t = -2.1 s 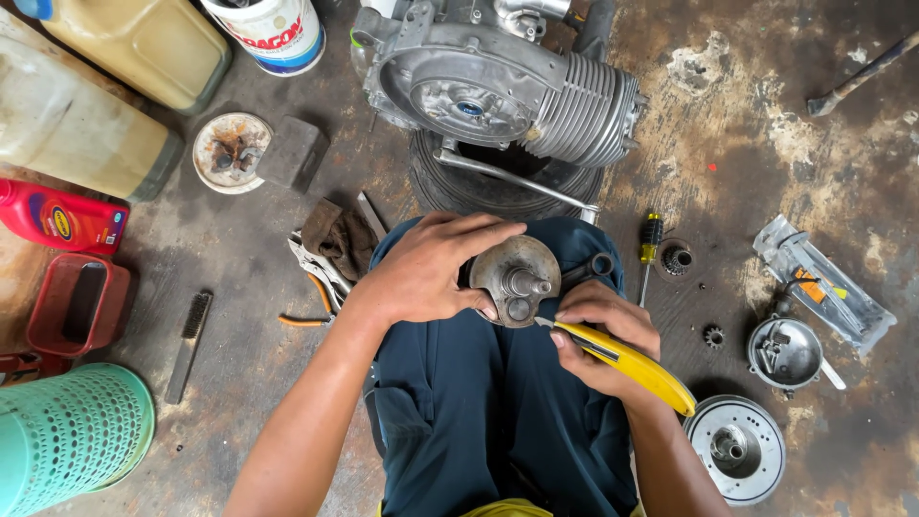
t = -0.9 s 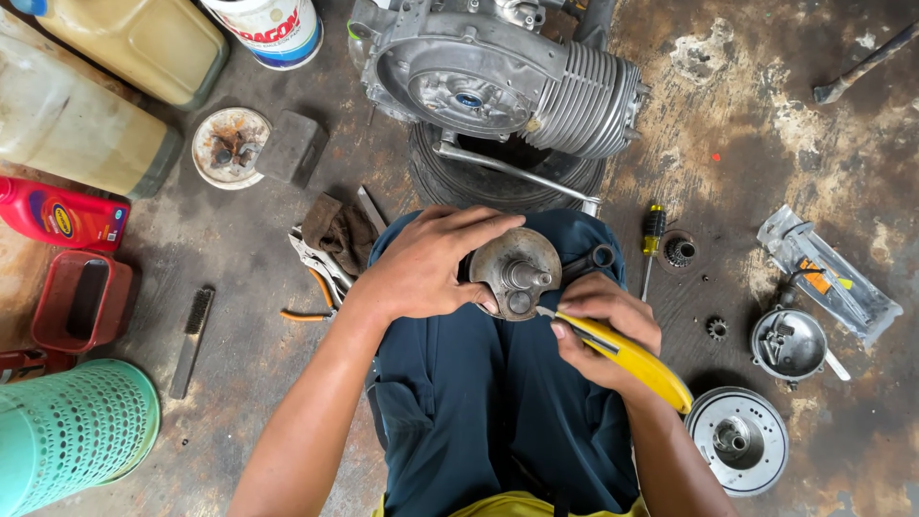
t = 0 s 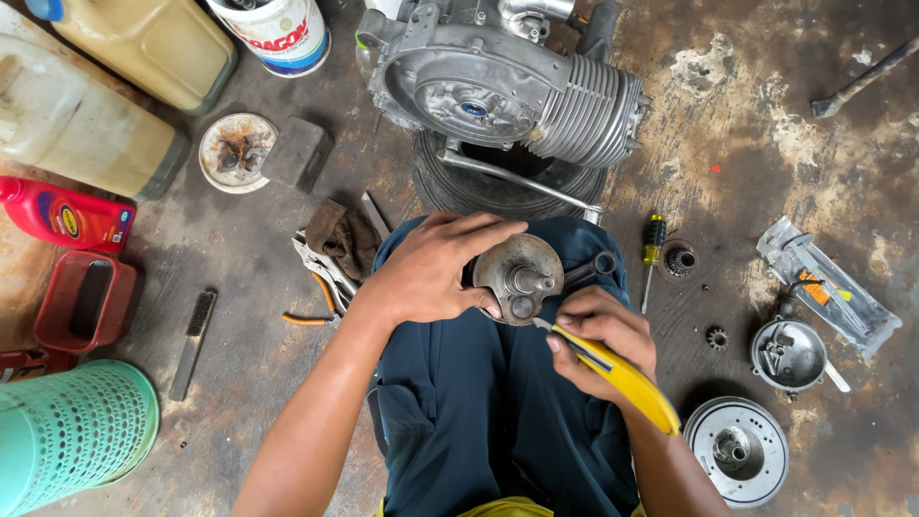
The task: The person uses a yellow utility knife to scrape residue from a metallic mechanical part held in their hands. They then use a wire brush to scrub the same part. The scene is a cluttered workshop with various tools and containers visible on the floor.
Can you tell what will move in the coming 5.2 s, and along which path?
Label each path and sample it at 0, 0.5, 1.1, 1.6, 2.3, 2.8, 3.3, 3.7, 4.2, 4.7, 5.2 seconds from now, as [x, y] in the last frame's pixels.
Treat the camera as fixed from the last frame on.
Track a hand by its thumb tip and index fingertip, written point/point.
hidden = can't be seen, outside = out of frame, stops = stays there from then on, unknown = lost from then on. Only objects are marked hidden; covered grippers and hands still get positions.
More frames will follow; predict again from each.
yellow utility knife: [617, 372] [608, 385] [613, 383] [642, 373] [622, 374] [621, 380] [609, 396] stops
right hand: [549, 334]/[561, 329] [548, 336]/[561, 334] [551, 332]/[564, 332] [580, 329]/[593, 327] [558, 329]/[577, 335] [559, 332]/[576, 339] [555, 336]/[572, 343] stops

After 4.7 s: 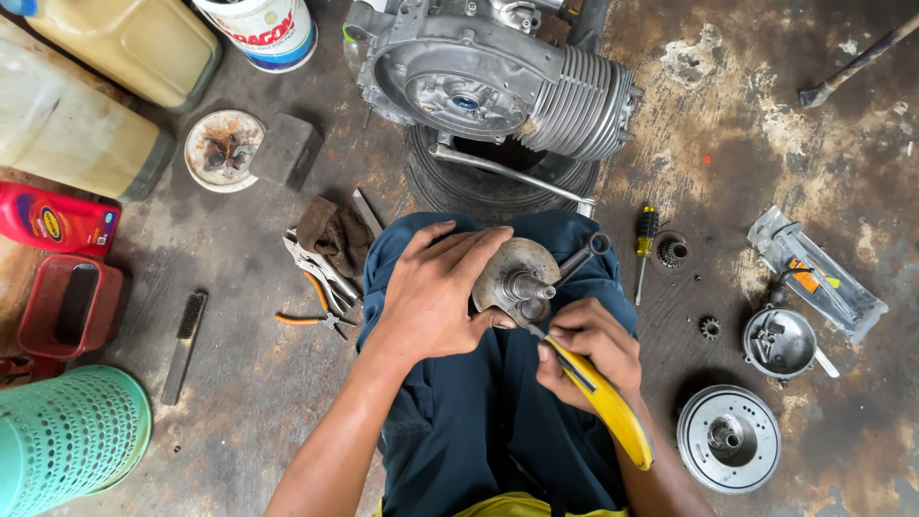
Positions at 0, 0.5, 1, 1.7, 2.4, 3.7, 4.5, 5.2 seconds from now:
yellow utility knife: [602, 396] [602, 391] [609, 383] [606, 381] [611, 383] [622, 374] [606, 384] [598, 394]
right hand: [543, 335]/[557, 339] [546, 332]/[560, 337] [548, 330]/[562, 337] [541, 331]/[557, 336] [548, 330]/[565, 337] [564, 324]/[577, 327] [546, 335]/[560, 337] [543, 335]/[558, 339]

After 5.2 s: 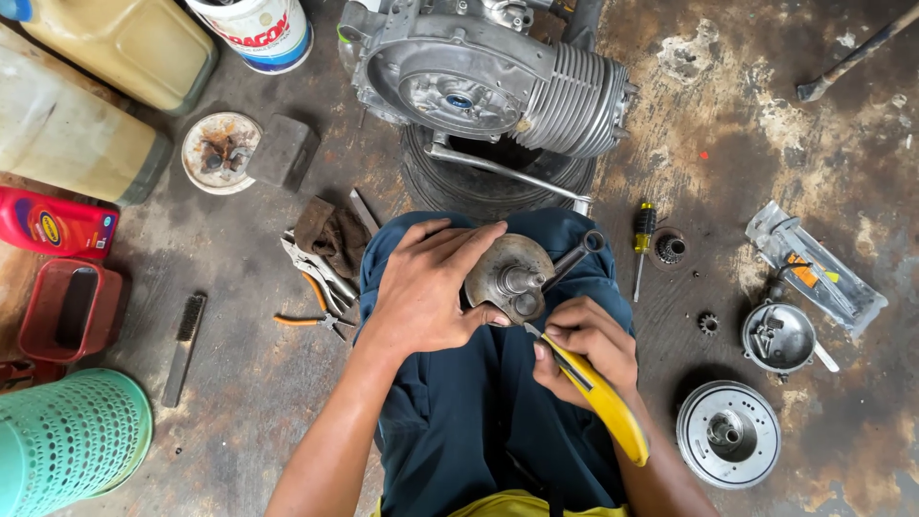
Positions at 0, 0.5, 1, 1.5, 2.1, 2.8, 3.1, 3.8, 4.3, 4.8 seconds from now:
metal crankshaft with connecting rod: [510, 279] [511, 278] [513, 279] [514, 278] [520, 280] [591, 306] [627, 312] [592, 305] [556, 305] [549, 306]
yellow utility knife: [596, 392] [597, 395] [593, 400] [587, 394] [667, 366] [745, 382] [759, 409] [735, 382] [691, 369] [666, 357]
left hand: [501, 320]/[502, 221] [503, 322]/[503, 223] [508, 323]/[503, 223] [509, 322]/[504, 224] [528, 317]/[501, 226] [595, 348]/[562, 248] [629, 349]/[604, 252] [590, 344]/[587, 254] [567, 358]/[554, 257] [547, 364]/[552, 256]
right hand: [540, 333]/[555, 337] [544, 331]/[559, 338] [544, 335]/[560, 345] [536, 331]/[554, 335] [622, 305]/[644, 308] [706, 322]/[717, 316] [717, 341]/[736, 338] [691, 321]/[709, 319] [636, 320]/[657, 305] [602, 326]/[625, 304]

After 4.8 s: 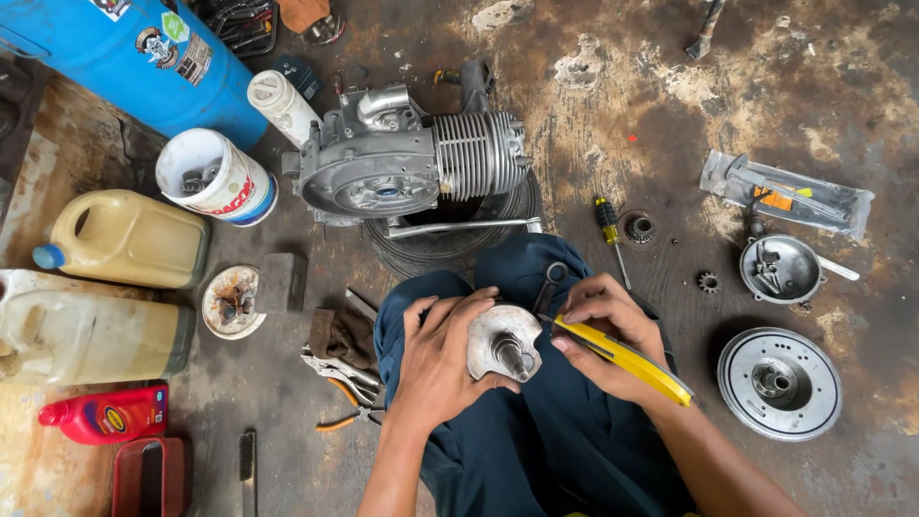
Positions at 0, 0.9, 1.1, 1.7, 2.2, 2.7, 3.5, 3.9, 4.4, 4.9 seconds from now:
metal crankshaft with connecting rod: [504, 345] [400, 402] [392, 429] [395, 363] [435, 343] [481, 344] [479, 323] [478, 314] [475, 301] [475, 310]
yellow utility knife: [620, 356] [484, 434] [440, 473] [402, 454] [484, 403] [512, 388] [495, 348] [505, 313] [527, 320] [559, 339]
left hand: [524, 398]/[488, 302] [462, 422]/[367, 351] [451, 447]/[353, 370] [437, 383]/[346, 338] [467, 378]/[402, 295] [468, 355]/[452, 298] [443, 304]/[452, 275] [471, 326]/[453, 270] [517, 322]/[454, 269] [497, 290]/[453, 275]
right hand: [558, 347]/[565, 321] [473, 398]/[466, 358] [465, 426]/[457, 382] [441, 330]/[441, 302] [484, 296]/[489, 271] [495, 290]/[487, 275] [496, 276]/[490, 263] [512, 232]/[510, 224] [520, 235]/[515, 226] [534, 251]/[530, 239]

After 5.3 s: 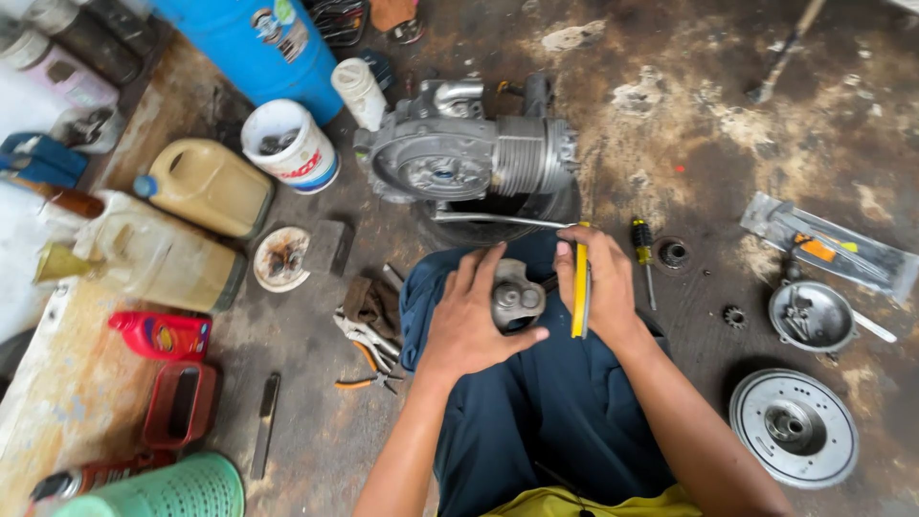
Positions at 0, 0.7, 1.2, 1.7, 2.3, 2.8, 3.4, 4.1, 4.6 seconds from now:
metal crankshaft with connecting rod: [515, 297] [522, 327] [398, 354] [288, 409] [317, 438] [289, 447] [237, 482] outside outside
yellow utility knife: [580, 283] [493, 304] [437, 264] [344, 352] outside stops
wire brush: [266, 425] [266, 425] [266, 425] [266, 425] [266, 425] [266, 342] outside outside outside
left hand: [536, 334]/[501, 243] [538, 379]/[502, 289] [442, 419]/[362, 301] [335, 431]/[255, 397] [364, 444]/[279, 432] [340, 445]/[249, 434] [248, 510]/[218, 460] outside/[176, 496] outside
right hand: [562, 246]/[558, 232] [544, 248]/[534, 237] [411, 209]/[403, 178] [440, 293]/[415, 268] [382, 301]/[346, 285] [389, 334]/[375, 317] [349, 331]/[349, 302] [250, 427]/[260, 409] [284, 460]/[280, 425]

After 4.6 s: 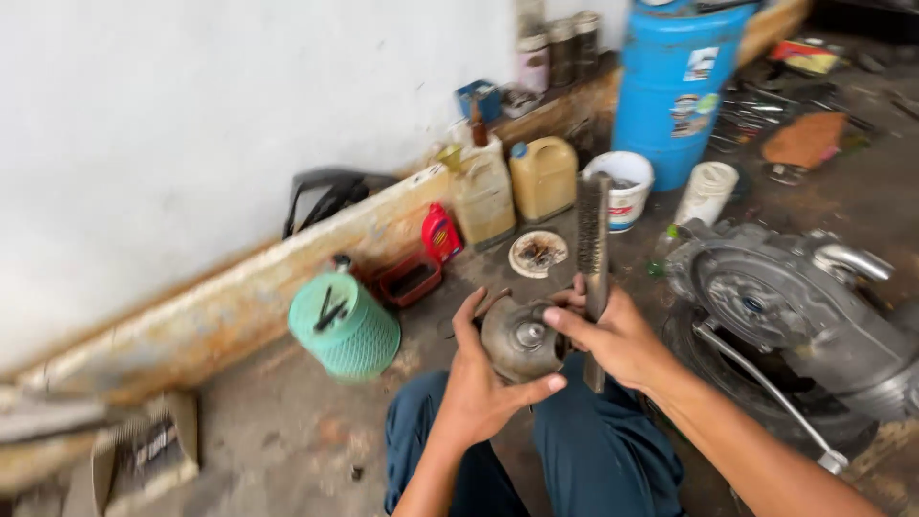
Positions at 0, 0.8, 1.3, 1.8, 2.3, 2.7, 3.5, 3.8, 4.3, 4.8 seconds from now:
metal crankshaft with connecting rod: [523, 339] [505, 327] [500, 322] [516, 343] [517, 336] [509, 323] [509, 337] [500, 335] [501, 318] [507, 305]
wire brush: [595, 276] [524, 315] [533, 324] [505, 316] [487, 286] [511, 296] [542, 250] [548, 251] [536, 239] [557, 243]
left hand: [558, 379]/[479, 291] [486, 304]/[496, 296] [470, 289]/[481, 297] [455, 271]/[477, 271] [480, 297]/[495, 309] [472, 289]/[490, 300] [465, 306]/[491, 312] [437, 307]/[494, 301] [427, 304]/[491, 288] [499, 311]/[491, 267]
right hand: [555, 319]/[562, 291] [571, 321]/[575, 302] [571, 363]/[554, 323] [533, 322]/[519, 294] [544, 338]/[527, 306] [554, 348]/[542, 324] [584, 292]/[572, 254] [586, 284]/[573, 248] [579, 293]/[571, 254] [567, 317]/[560, 271]

